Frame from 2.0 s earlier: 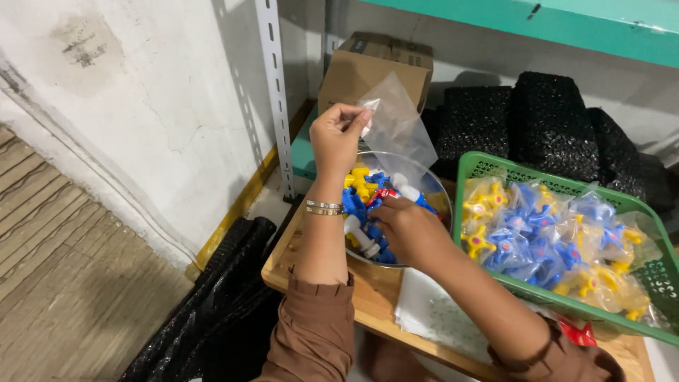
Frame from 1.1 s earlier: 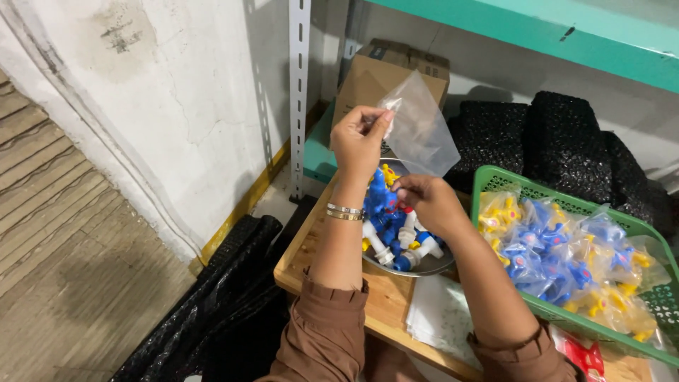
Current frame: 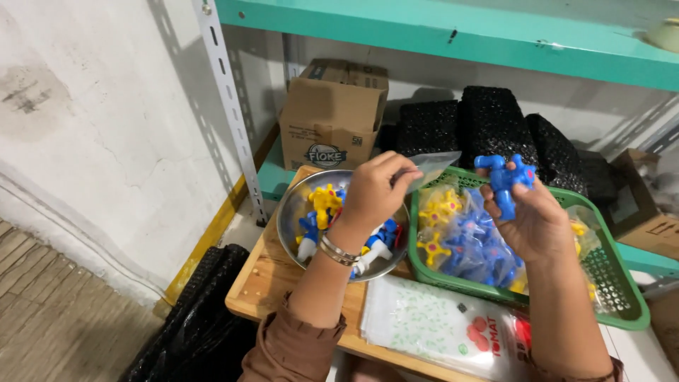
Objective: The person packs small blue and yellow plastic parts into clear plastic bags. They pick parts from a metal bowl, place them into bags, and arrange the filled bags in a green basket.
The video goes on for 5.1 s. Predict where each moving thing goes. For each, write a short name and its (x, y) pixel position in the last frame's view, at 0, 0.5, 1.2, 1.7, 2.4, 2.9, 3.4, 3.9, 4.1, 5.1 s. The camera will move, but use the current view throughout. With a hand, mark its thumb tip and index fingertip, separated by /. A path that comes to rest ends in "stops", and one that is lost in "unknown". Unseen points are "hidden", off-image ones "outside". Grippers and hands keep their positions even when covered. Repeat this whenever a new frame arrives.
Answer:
clear plastic bag: (430, 168) (447, 180) (424, 180) (423, 173) (420, 172) (434, 169) (439, 176) (474, 182) (481, 179) (500, 198)
blue plastic tap: (503, 180) (521, 180) (484, 200) (480, 200) (482, 186) (483, 183) (477, 190) (479, 204) (487, 205) (473, 215)
left hand: (418, 172)/(413, 177) (453, 189)/(458, 190) (460, 206)/(467, 198) (461, 188)/(466, 187) (457, 190)/(460, 166) (463, 196)/(480, 168) (471, 202)/(494, 170) (470, 189)/(481, 155) (485, 191)/(486, 153) (480, 230)/(481, 197)
right hand: (515, 189)/(509, 168) (520, 188)/(529, 169) (492, 207)/(485, 188) (483, 202)/(480, 194) (486, 191)/(500, 181) (486, 188)/(500, 174) (474, 192)/(482, 180) (460, 210)/(464, 182) (468, 192)/(471, 193) (537, 174)/(545, 199)

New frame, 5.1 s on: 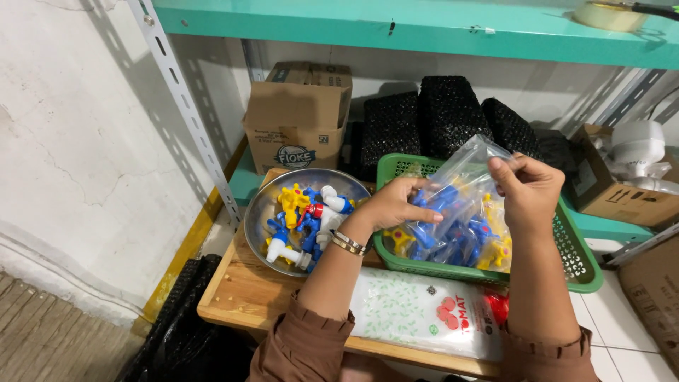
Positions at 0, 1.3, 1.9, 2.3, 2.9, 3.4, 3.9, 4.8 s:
clear plastic bag: (458, 186) (461, 221) (450, 179) (454, 186) (459, 201) (455, 200) (455, 187) (454, 194)
blue plastic tap: (435, 205) (427, 237) (423, 200) (427, 207) (428, 219) (426, 213) (426, 204) (425, 207)
left hand: (441, 219)/(443, 187) (428, 241)/(447, 222) (433, 215)/(436, 183) (435, 220)/(439, 193) (431, 234)/(442, 208) (428, 229)/(437, 206) (433, 219)/(436, 192) (432, 222)/(436, 201)
right hand: (490, 159)/(500, 183) (489, 179)/(499, 174) (519, 157)/(504, 134) (500, 159)/(508, 163) (515, 155)/(503, 144) (509, 158)/(518, 152) (504, 158)/(502, 176) (515, 155)/(512, 188)

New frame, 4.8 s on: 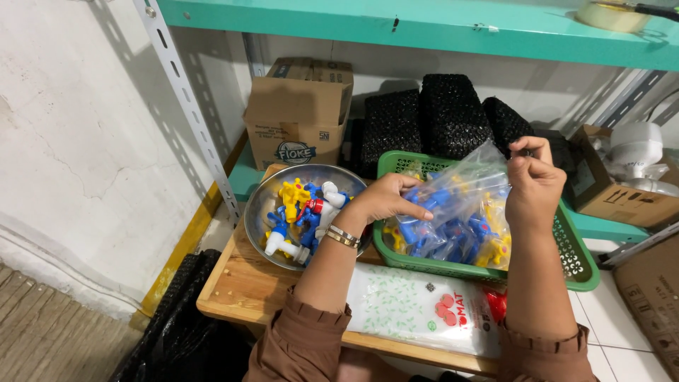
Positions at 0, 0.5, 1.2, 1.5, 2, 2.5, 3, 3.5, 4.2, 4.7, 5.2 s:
clear plastic bag: (454, 191) (454, 166) (451, 156) (455, 160) (451, 153) (455, 159) (452, 172) (457, 167) (445, 167) (440, 179) (444, 174)
blue plastic tap: (424, 204) (417, 174) (414, 163) (417, 166) (412, 160) (414, 168) (424, 193) (428, 200) (440, 190) (433, 196) (435, 196)
left hand: (431, 219)/(435, 198) (406, 187)/(423, 159) (399, 169)/(411, 153) (398, 175)/(415, 155) (390, 176)/(409, 150) (407, 179)/(415, 161) (435, 202)/(434, 174) (435, 182)/(433, 177) (439, 168)/(428, 162) (430, 163)/(413, 163) (423, 161)/(412, 167)
right hand: (516, 152)/(512, 186) (551, 159)/(499, 156) (501, 164)/(488, 166) (466, 172)/(467, 172) (514, 154)/(503, 161) (489, 158)/(493, 164) (487, 170)/(494, 143) (510, 154)/(512, 139) (469, 158)/(465, 161) (462, 162)/(457, 164) (472, 162)/(478, 162)

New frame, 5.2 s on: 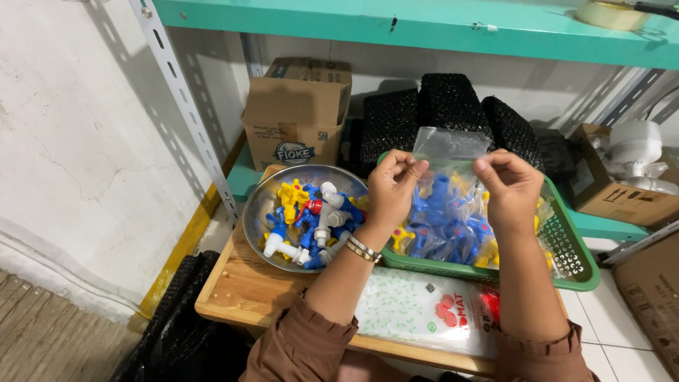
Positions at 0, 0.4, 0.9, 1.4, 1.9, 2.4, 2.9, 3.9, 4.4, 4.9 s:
clear plastic bag: (446, 175) (450, 180) (452, 185) (436, 173) (432, 174) (438, 174) (437, 171) (432, 177) (436, 195) (438, 198)
left hand: (423, 162)/(413, 168) (431, 162)/(423, 168) (436, 166)/(428, 170) (417, 157)/(409, 163) (411, 152)/(403, 158) (422, 162)/(416, 170) (417, 154)/(418, 166) (411, 167)/(414, 163) (417, 174)/(421, 165) (416, 173)/(418, 165)
right hand: (473, 162)/(479, 163) (494, 157)/(494, 157) (492, 157)/(486, 145) (445, 180)/(454, 165) (439, 180)/(445, 178) (454, 168)/(454, 167) (457, 170)/(457, 168) (460, 177)/(440, 171) (460, 179)/(449, 180) (430, 208)/(434, 181)

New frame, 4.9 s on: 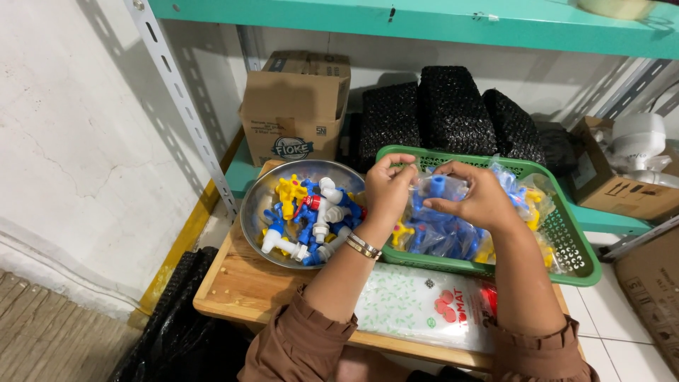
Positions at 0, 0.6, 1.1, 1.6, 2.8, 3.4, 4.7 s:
clear plastic bag: (437, 193) (441, 182) (438, 174) (436, 176) (436, 173) (438, 161) (434, 192)
blue plastic tap: (435, 191) (444, 180) (435, 174) (432, 177) (436, 170) (429, 166) (431, 192)
left hand: (414, 169)/(416, 160) (452, 188)/(433, 168) (448, 182)/(427, 176) (446, 190)/(425, 173) (421, 169)/(421, 181) (443, 176)/(417, 164) (434, 203)/(415, 145)
right hand: (429, 203)/(433, 176) (437, 184)/(443, 170) (443, 177)/(451, 177) (454, 173)/(461, 143) (459, 171)/(460, 158) (491, 151)/(483, 131) (438, 209)/(422, 173)

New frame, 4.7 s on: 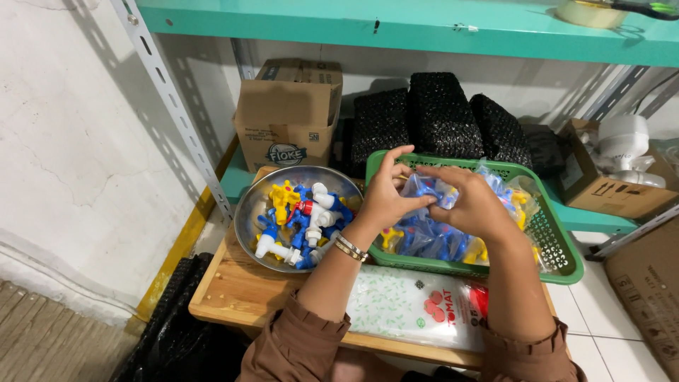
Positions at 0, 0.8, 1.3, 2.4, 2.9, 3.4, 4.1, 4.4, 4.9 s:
clear plastic bag: (429, 192) (519, 205) (552, 223) (519, 236) (508, 245) (509, 247) (515, 246) stops
blue plastic tap: (426, 192) (520, 203) (552, 219) (519, 235) (509, 243) (509, 249) (515, 247) stops
left hand: (429, 202)/(409, 146) (434, 184)/(435, 171) (501, 241)/(507, 258) (491, 242)/(499, 245) (485, 248)/(504, 243) (494, 246)/(499, 229) (453, 213)/(461, 204) (380, 258)/(387, 255) (332, 275)/(334, 272)
right hand: (433, 208)/(417, 173) (526, 209)/(535, 192) (566, 224)/(577, 209) (511, 247)/(522, 231) (519, 252)/(508, 242) (521, 257)/(513, 250) (502, 203)/(503, 200) (396, 268)/(402, 273) (340, 276)/(346, 275)

